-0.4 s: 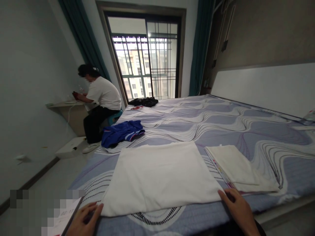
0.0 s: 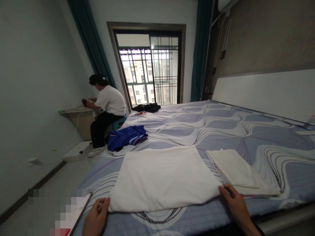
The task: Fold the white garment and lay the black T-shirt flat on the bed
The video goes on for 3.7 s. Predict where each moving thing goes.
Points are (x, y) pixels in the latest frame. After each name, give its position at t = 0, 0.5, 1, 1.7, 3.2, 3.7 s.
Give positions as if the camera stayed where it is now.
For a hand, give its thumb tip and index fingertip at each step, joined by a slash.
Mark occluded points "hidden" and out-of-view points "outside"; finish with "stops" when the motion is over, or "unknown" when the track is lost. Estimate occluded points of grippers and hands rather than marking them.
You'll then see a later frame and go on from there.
white T-shirt: (162, 179) (163, 185) (165, 194) (161, 186) (166, 197) (164, 200)
left hand: (110, 199)/(109, 203) (99, 212)/(100, 216) (137, 216)/(138, 197) (135, 161)/(133, 158) (137, 225)/(138, 204) (154, 178)/(154, 168)
right hand: (220, 187)/(219, 187) (226, 192)/(226, 196) (193, 201)/(192, 185) (178, 155)/(179, 149) (195, 207)/(194, 189) (159, 179)/(160, 168)

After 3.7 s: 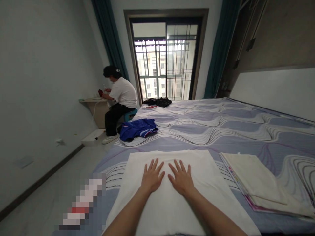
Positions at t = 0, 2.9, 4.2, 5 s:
white T-shirt: (170, 193) (169, 184) (168, 172) (164, 174)
right hand: (169, 174)/(169, 163) (240, 186)/(235, 182) (184, 159)/(186, 151) (203, 161)/(203, 155)

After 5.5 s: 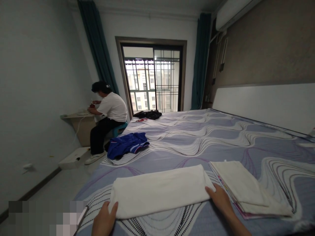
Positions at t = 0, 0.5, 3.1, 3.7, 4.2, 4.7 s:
white T-shirt: (160, 191) (164, 213) (192, 205) (165, 211) (162, 214) (166, 214)
left hand: (115, 199)/(114, 203) (117, 226)/(113, 213) (152, 207)/(151, 210) (144, 206)/(141, 212) (132, 209)/(129, 213) (131, 211)/(129, 214)
right hand: (207, 185)/(207, 186) (208, 215)/(208, 201) (219, 206)/(214, 201) (187, 213)/(183, 213) (184, 202)/(187, 207) (191, 205)/(193, 214)

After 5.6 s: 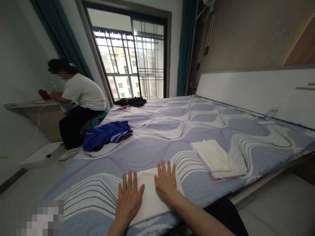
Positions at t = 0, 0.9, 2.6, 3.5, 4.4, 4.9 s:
white T-shirt: (150, 193) (150, 194) (226, 156) (215, 161) (212, 158) (213, 157)
left hand: (142, 185)/(135, 173) (125, 213)/(112, 203) (230, 170)/(230, 172) (219, 171)/(222, 178) (214, 171)/(220, 179) (214, 172)/(214, 177)
right hand: (155, 177)/(157, 165) (118, 191)/(117, 182) (214, 134)/(212, 134) (197, 141)/(195, 141) (194, 141)/(194, 143) (191, 147)/(191, 143)

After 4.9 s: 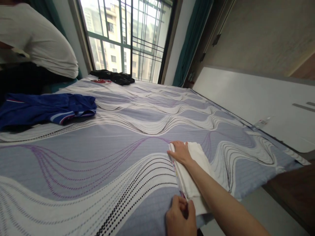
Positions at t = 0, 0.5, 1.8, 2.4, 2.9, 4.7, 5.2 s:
black T-shirt with red print: hidden hidden hidden hidden (20, 125) (110, 183) (93, 219)
left hand: (189, 196)/(187, 201) (200, 202)/(189, 178) (37, 202)/(41, 179) (30, 129)/(13, 133) (33, 127)/(31, 130) (62, 165)/(60, 150) outside
right hand: (169, 149)/(170, 144) (179, 151)/(180, 144) (87, 196)/(102, 171) (97, 173)/(105, 156) (90, 172)/(103, 153) unknown

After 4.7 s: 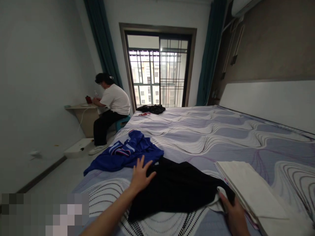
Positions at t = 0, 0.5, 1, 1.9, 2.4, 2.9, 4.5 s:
black T-shirt with red print: (180, 188) (179, 210) (157, 222) (162, 227) (166, 213) (164, 229) (167, 218)
left hand: (151, 171)/(148, 162) outside (152, 235)/(155, 229) (124, 210)/(126, 211) outside/(166, 234) (140, 207)/(147, 201) unknown

